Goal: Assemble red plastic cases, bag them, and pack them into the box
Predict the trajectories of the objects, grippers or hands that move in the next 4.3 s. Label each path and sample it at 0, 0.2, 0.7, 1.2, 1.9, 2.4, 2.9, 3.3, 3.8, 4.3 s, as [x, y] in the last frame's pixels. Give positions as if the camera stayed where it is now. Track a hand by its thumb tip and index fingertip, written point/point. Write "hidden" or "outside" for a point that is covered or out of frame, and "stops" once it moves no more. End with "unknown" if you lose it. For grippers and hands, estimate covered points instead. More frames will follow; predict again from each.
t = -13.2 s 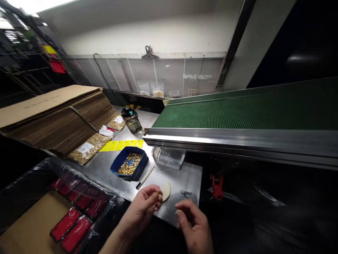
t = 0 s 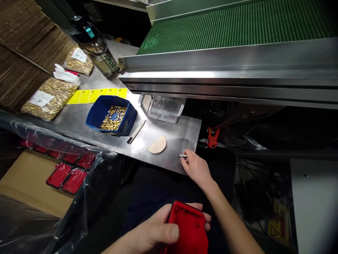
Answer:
red plastic case with black rim: [187, 229] [187, 228] [189, 225] [190, 227] [192, 229] [194, 233] [194, 234] [170, 197] [187, 207] [191, 201]
small metal nail clipper: [183, 156] [197, 166] [193, 205] [192, 204] [191, 206] [191, 209] [184, 148] [178, 142] stops
left hand: [178, 235]/[200, 208] [184, 228]/[199, 203] [201, 242]/[205, 207] [204, 244]/[201, 196] [202, 241]/[194, 186] [207, 253]/[206, 200] [196, 242]/[201, 203] [161, 170]/[174, 176] [170, 173]/[179, 173] [172, 191]/[186, 180]
right hand: [183, 157]/[184, 158] [196, 170]/[195, 169] [195, 212]/[193, 216] [196, 210]/[194, 215] [199, 215]/[193, 213] [208, 219]/[195, 213] [181, 149]/[184, 147] [185, 159]/[185, 152] [185, 229]/[188, 194] [193, 224]/[195, 190]

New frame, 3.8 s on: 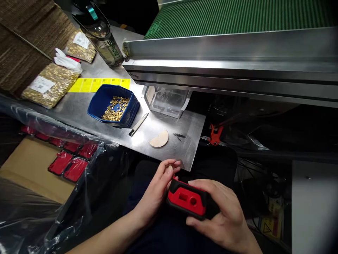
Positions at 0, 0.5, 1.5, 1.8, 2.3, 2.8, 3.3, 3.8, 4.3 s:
red plastic case with black rim: [187, 200] [192, 194] [156, 197] [147, 215] [151, 202] [160, 203] [159, 204] [154, 204] [154, 205]
half-round wooden piece: [159, 139] [159, 139] [159, 139] [155, 145] [167, 211] [171, 203] [167, 204] [166, 197] [164, 198]
left hand: [171, 166]/[180, 166] [174, 184]/[188, 174] [150, 179]/[165, 172] [131, 199]/[154, 184] [147, 173]/[163, 178] [161, 175]/[171, 182] [159, 176]/[170, 183] [154, 175]/[166, 184] [153, 176]/[166, 185]
right hand: [185, 221]/[190, 187] [193, 216]/[197, 184] [171, 161]/[171, 156] [159, 150]/[154, 142] [175, 221]/[170, 222] [179, 216]/[176, 218] [177, 218]/[175, 221] [172, 212]/[171, 216] [170, 212]/[171, 217]

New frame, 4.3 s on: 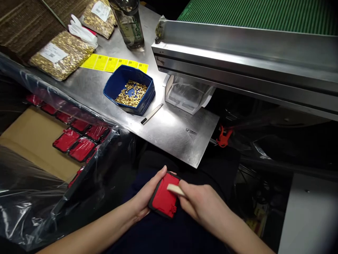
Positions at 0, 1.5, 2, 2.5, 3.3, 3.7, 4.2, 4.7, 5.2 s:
red plastic case with black rim: [165, 195] [165, 195] [164, 195] [157, 181] [145, 178] [152, 177] [162, 183] [151, 185] [164, 187]
half-round wooden piece: [176, 190] [177, 200] [175, 199] [167, 129] stops
orange air blow gun: [224, 137] [224, 137] [224, 137] [224, 137] [218, 168] [179, 187] [197, 194] [211, 188] [218, 186]
left hand: [166, 167]/[176, 177] [165, 166]/[174, 175] [165, 167]/[173, 175] [151, 161]/[162, 162] [146, 162]/[149, 157] [159, 172]/[158, 159] [164, 200]/[168, 160] [153, 178]/[162, 160] [154, 192]/[178, 166]
right hand: [182, 204]/[183, 209] [181, 201]/[182, 205] [179, 204]/[178, 206] [179, 133]/[182, 131] [223, 167]/[212, 161] [189, 191]/[188, 190] [211, 197]/[210, 199] [218, 196]/[219, 197] [216, 186]/[217, 183]

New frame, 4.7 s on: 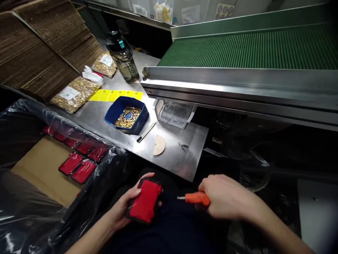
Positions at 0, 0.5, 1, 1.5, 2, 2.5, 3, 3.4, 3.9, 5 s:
red plastic case with black rim: [145, 201] [158, 199] [182, 168] [187, 167] [185, 164] [183, 164] [182, 162] stops
orange air blow gun: [198, 198] [210, 198] [211, 147] [213, 157] [218, 155] [214, 147] [219, 145] stops
small clear plastic bag: hidden hidden hidden hidden hidden hidden hidden [172, 113] [170, 115] [213, 163]
left hand: [144, 193]/[155, 175] [141, 204]/[166, 178] [178, 162]/[177, 156] [181, 159]/[179, 153] [179, 155]/[176, 151] [176, 154]/[172, 150] [174, 157]/[170, 145] [180, 111]/[177, 109] [173, 114]/[170, 116] [209, 162]/[204, 162]
right hand: [208, 208]/[209, 209] [210, 198]/[211, 195] [213, 148]/[213, 143] [209, 160]/[212, 152] [218, 154]/[220, 150] [214, 142]/[211, 142] [213, 159]/[208, 160] [210, 175]/[206, 174] [213, 175]/[207, 175] [212, 164]/[203, 166]

